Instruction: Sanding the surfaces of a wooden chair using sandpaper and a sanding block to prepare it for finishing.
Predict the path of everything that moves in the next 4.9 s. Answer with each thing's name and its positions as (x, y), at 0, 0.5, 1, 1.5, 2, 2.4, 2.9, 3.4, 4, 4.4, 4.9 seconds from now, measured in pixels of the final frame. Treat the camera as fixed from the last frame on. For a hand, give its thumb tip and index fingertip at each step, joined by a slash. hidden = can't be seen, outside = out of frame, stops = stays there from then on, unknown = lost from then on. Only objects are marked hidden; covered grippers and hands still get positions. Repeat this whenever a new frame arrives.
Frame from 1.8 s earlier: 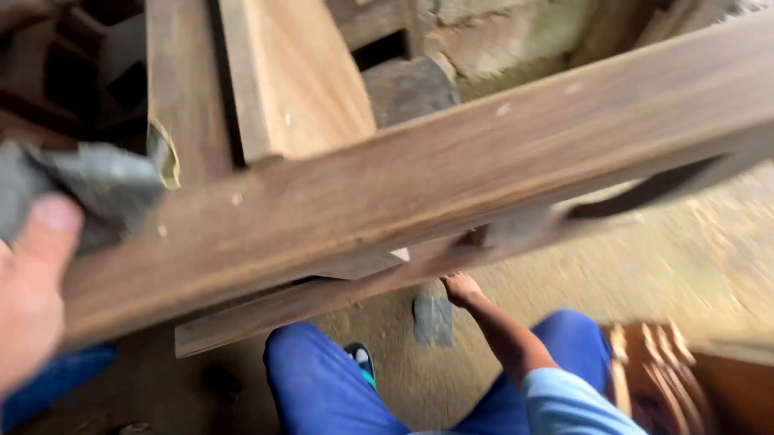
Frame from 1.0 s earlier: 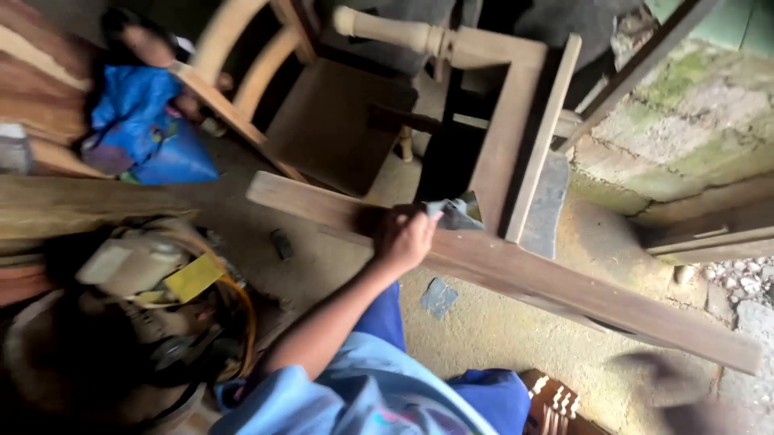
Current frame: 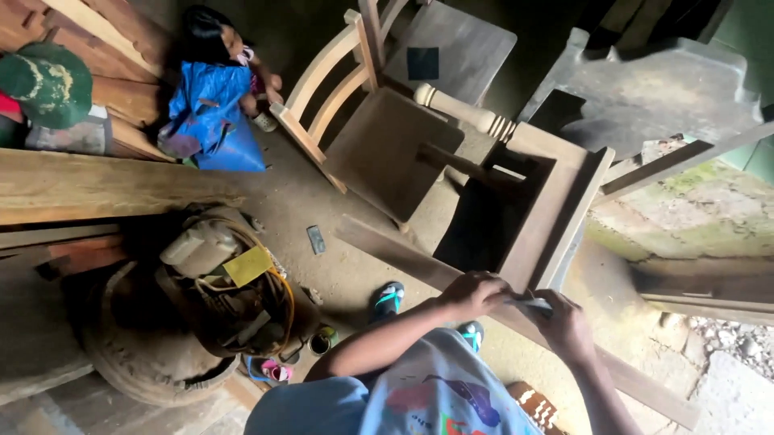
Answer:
wooden chair with turned front legs: (538, 230) (536, 228) (523, 223) (509, 213) (508, 212) (513, 213) (515, 218) (525, 217) (514, 214) (531, 229) (536, 230)
yellow and gray folded sandpaper: (527, 302) (527, 320) (479, 290) (459, 277) (467, 296) (386, 251) (352, 240) (363, 242) (358, 233) (416, 265) (547, 325)
left hand: (505, 295)/(507, 289) (378, 228)/(372, 215) (351, 208)/(349, 202) (337, 194)/(346, 202) (328, 187)/(343, 202) (337, 193)/(343, 203) (340, 192)/(346, 211) (340, 192)/(349, 207) (331, 188)/(343, 202) (373, 219)/(351, 202) (440, 254)/(434, 242)
right hand: (529, 309)/(533, 295) (508, 343)/(501, 304) (461, 310)/(451, 279) (438, 296)/(429, 265) (456, 326)/(444, 289) (378, 272)/(369, 242) (357, 266)/(333, 236) (362, 260)/(348, 232) (356, 256)/(343, 226) (410, 280)/(402, 253) (525, 357)/(544, 316)

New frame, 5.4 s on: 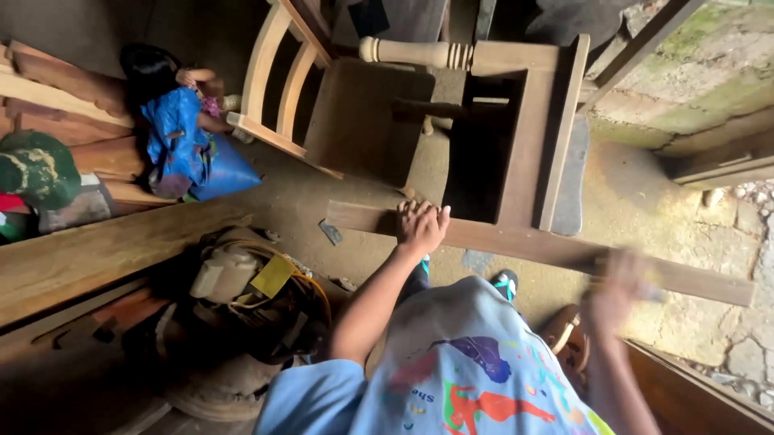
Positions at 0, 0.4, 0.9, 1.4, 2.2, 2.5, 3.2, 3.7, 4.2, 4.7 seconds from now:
wooden chair with turned front legs: (526, 157) (522, 156) (522, 159) (535, 149) (539, 146) (535, 152) (533, 155) (543, 148) (526, 155) (516, 137)
yellow and gray folded sandpaper: (629, 282) (621, 276) (691, 289) (759, 292) (690, 275) (566, 252) (666, 287) (660, 212) (536, 110) (542, 62)
left hand: (448, 206)/(438, 212) (448, 206)/(437, 213) (447, 205)/(436, 214) (453, 202)/(440, 212) (453, 202)/(440, 214) (453, 205)/(442, 216) (453, 205)/(440, 215) (469, 188)/(461, 207) (461, 196)/(453, 207) (459, 193)/(450, 206)
right hand: (610, 279)/(630, 247) (620, 283)/(641, 256) (665, 285)/(698, 261) (698, 293)/(744, 264) (640, 258)/(662, 247) (555, 280)/(566, 234) (631, 288)/(647, 259) (623, 220)/(633, 194) (537, 135)/(543, 100) (529, 82)/(557, 49)

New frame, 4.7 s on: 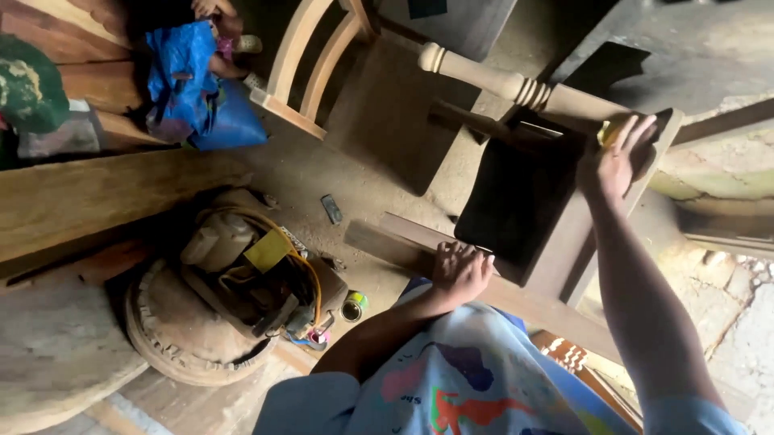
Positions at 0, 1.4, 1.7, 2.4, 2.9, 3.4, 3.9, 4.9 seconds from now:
wooden chair with turned front legs: (568, 217) (588, 229) (598, 209) (579, 229) (581, 229) (584, 230) (587, 240) (576, 242)
yellow and gray folded sandpaper: (614, 133) (611, 131) (559, 252) (666, 140) (664, 136) (666, 150) (644, 171) (609, 160)
right hand: (593, 149)/(636, 124) (610, 146)/(631, 117) (549, 270)/(554, 230) (637, 168)/(646, 138) (652, 159)/(658, 129) (645, 167)/(669, 138) (618, 197)/(617, 161) (590, 201)/(574, 175)

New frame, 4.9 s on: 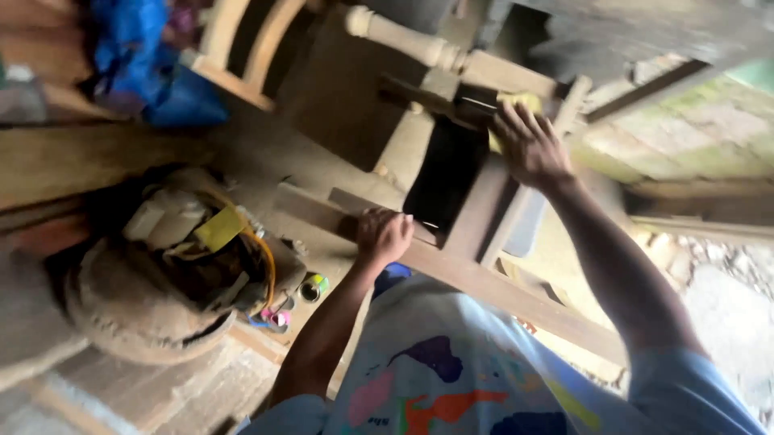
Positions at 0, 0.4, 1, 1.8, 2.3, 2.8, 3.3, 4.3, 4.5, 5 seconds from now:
wooden chair with turned front legs: (484, 199) (500, 174) (495, 182) (496, 195) (514, 231) (527, 233) (512, 207) (535, 186) (534, 183) (538, 195)
yellow and gray folded sandpaper: (514, 118) (482, 192) (549, 112) (628, 325) (619, 345) (620, 357) (601, 329) (597, 213) (596, 218) (594, 240)
left hand: (408, 216)/(401, 229) (415, 212)/(405, 226) (440, 193)/(428, 207) (503, 50)/(495, 62) (534, 96)/(524, 107) (533, 174)/(535, 173) (491, 199)/(504, 187) (441, 224)/(453, 215) (439, 228)/(450, 214) (445, 240)/(439, 245)
right hand: (499, 161)/(484, 134) (525, 185)/(507, 168) (547, 160)/(544, 124) (639, 333)/(632, 347) (629, 360)/(624, 369) (623, 369)/(610, 376) (597, 342)/(589, 349) (590, 214)/(590, 204) (586, 217)/(583, 207) (577, 228)/(587, 227)

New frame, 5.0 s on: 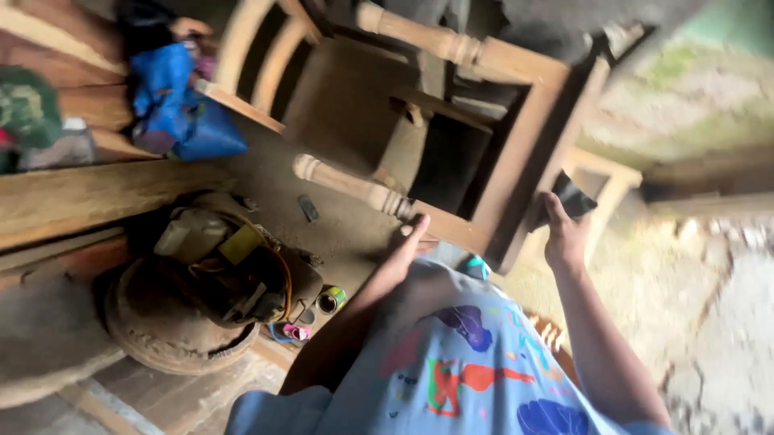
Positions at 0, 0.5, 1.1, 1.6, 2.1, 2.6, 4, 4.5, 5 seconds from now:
wooden chair with turned front legs: (508, 163) (500, 149) (482, 153) (489, 168) (494, 159) (494, 156) (481, 149) (489, 157) (482, 165)
yellow and gray folded sandpaper: (566, 199) (502, 231) (499, 142) (527, 81) (506, 121) (493, 188) (468, 215) (435, 213) (453, 217)
left hand: (426, 216)/(425, 226) (399, 223)/(413, 193) (395, 220)/(401, 205) (394, 226)/(397, 200) (397, 216)/(401, 200) (396, 221)/(402, 206) (400, 214)/(407, 205) (405, 219)/(411, 206) (394, 221)/(405, 205)
right hand: (548, 189)/(558, 188) (477, 252)/(481, 205) (480, 135)/(520, 122) (511, 83)/(548, 61) (484, 132)/(517, 94) (468, 194)/(477, 154) (440, 219)/(459, 198) (413, 225)/(423, 199) (420, 232)/(432, 209)

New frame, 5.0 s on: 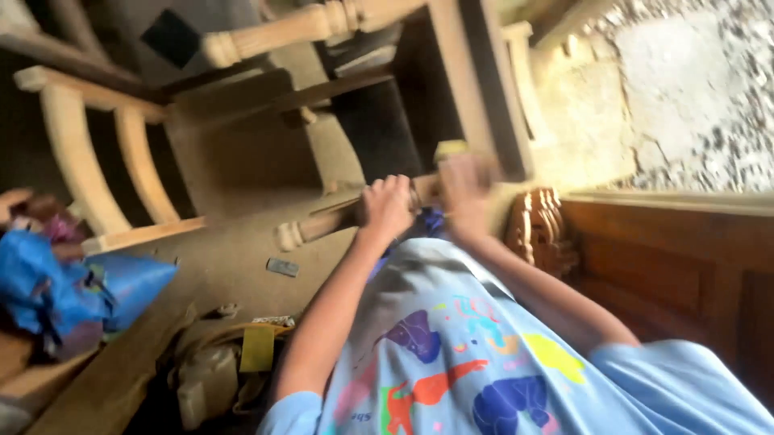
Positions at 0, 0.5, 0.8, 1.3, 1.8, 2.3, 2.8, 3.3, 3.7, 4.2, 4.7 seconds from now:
wooden chair with turned front legs: (441, 97) (442, 79) (436, 86) (438, 89) (455, 67) (456, 57) (449, 64) (432, 64) (430, 48) (426, 46) (427, 59)
yellow and gray folded sandpaper: (457, 160) (499, 159) (480, 158) (371, 138) (364, 121) (395, 165) (405, 159) (386, 154) (386, 142) (409, 135) (332, 196)
left hand: (405, 205)/(402, 184) (395, 217)/(389, 184) (394, 222)/(386, 182) (373, 169)/(371, 165) (371, 131)/(373, 133) (454, 159)/(448, 171) (452, 157)/(449, 166) (425, 158)/(425, 158) (434, 144)/(428, 158) (456, 142)/(445, 158) (361, 196)/(367, 181)
right hand: (437, 195)/(435, 166) (464, 196)/(477, 166) (458, 190)/(446, 160) (503, 126)/(485, 117) (499, 99)/(517, 80) (499, 88)/(516, 66) (494, 86)/(508, 64) (484, 91)/(494, 74) (482, 73)/(491, 44) (478, 70)/(491, 47) (478, 68)/(488, 42)

